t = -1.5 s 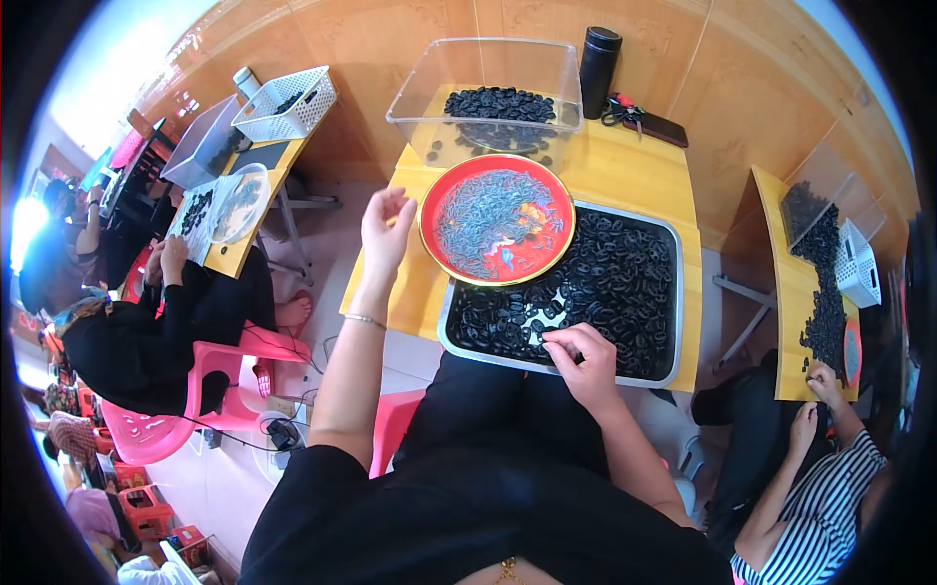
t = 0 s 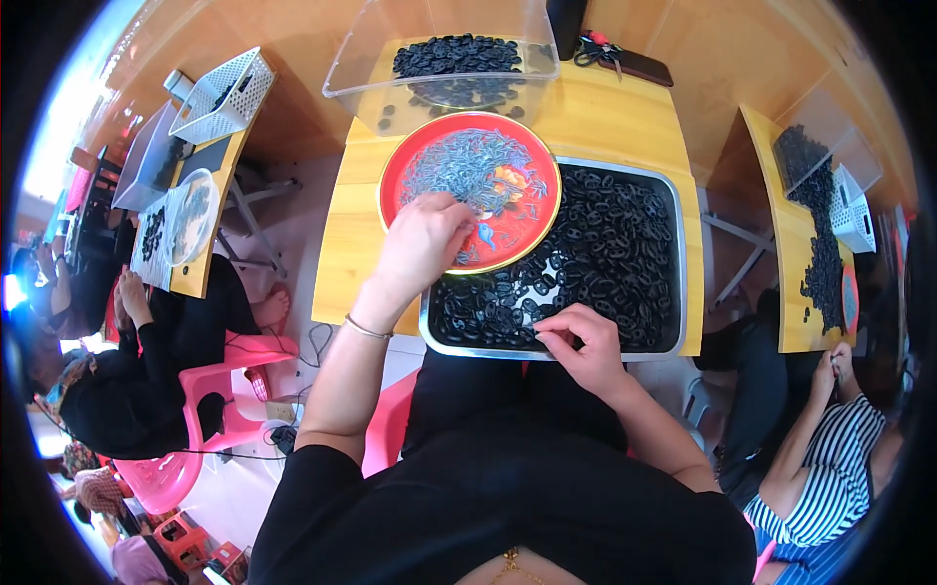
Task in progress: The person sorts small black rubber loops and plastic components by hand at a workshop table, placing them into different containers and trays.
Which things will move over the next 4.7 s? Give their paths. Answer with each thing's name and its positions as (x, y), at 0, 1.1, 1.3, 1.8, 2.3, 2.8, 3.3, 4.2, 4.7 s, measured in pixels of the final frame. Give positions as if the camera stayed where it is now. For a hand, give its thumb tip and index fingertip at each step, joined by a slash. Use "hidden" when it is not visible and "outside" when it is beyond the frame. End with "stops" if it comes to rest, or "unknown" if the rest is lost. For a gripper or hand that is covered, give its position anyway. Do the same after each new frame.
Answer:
small metal pins: hidden hidden (483, 219) (494, 224) (500, 218) (504, 217) (507, 219) (510, 218) (509, 211)
left hand: (469, 231)/(472, 223) (495, 226)/(497, 220) (497, 231)/(499, 222) (497, 227)/(501, 218) (498, 223)/(499, 214) (500, 221)/(501, 211) (501, 220)/(499, 212) (504, 218)/(501, 217) (496, 219)/(491, 213)
right hand: (547, 332)/(545, 324) (549, 327)/(546, 318) (549, 324)/(546, 315) (517, 226)/(509, 208) (512, 220)/(508, 212) (519, 221)/(513, 210) (522, 219)/(516, 209) (525, 223)/(522, 210) (533, 214)/(531, 197)

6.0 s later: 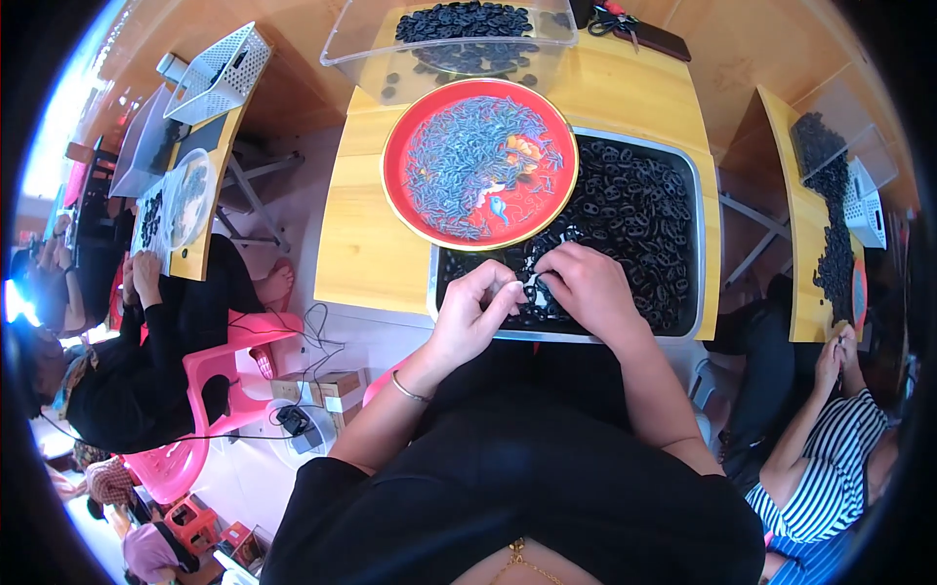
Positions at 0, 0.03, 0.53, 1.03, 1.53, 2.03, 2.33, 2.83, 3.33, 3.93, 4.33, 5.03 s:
small metal pins: (523, 285) (523, 285) (528, 285) (535, 274) (546, 278) (546, 278) (549, 282) (550, 285) (552, 286) (533, 275) (538, 275) (542, 280)
black oval plastic buckle: hidden hidden (535, 274) (545, 277) (553, 277) (550, 277) (555, 281) (554, 283) (557, 284) (567, 287) (552, 284) (549, 281)
left hand: (518, 282)/(520, 289) (518, 282)/(520, 287) (522, 287)/(522, 279) (531, 271)/(536, 270) (541, 277)/(549, 271) (542, 280)/(544, 274) (543, 285)/(547, 279) (544, 287)/(547, 279) (544, 289)/(551, 282) (530, 271)/(536, 284) (531, 271)/(538, 279) (537, 277)/(543, 279)
right hand: (555, 273)/(553, 268) (554, 272)/(552, 267) (547, 275)/(549, 263) (566, 285)/(556, 263) (564, 281)/(567, 249) (560, 283)/(565, 265) (562, 285)/(566, 265) (563, 290)/(565, 268) (563, 290)/(565, 268) (567, 289)/(565, 273) (566, 285)/(561, 271) (561, 286)/(555, 267)

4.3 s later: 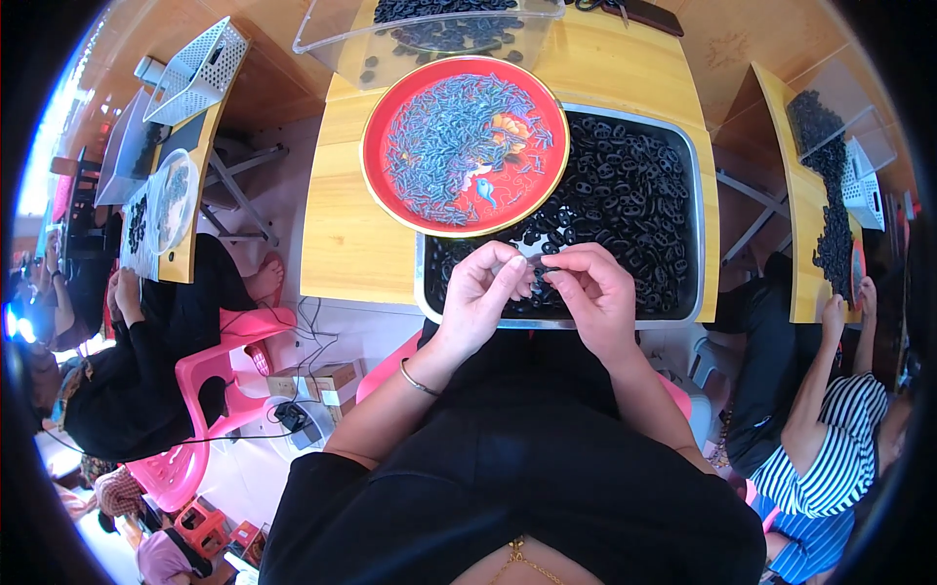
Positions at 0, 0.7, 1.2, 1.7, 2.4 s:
left hand: (522, 256)/(529, 264) (529, 262)/(536, 264) (532, 273)/(536, 264) stops

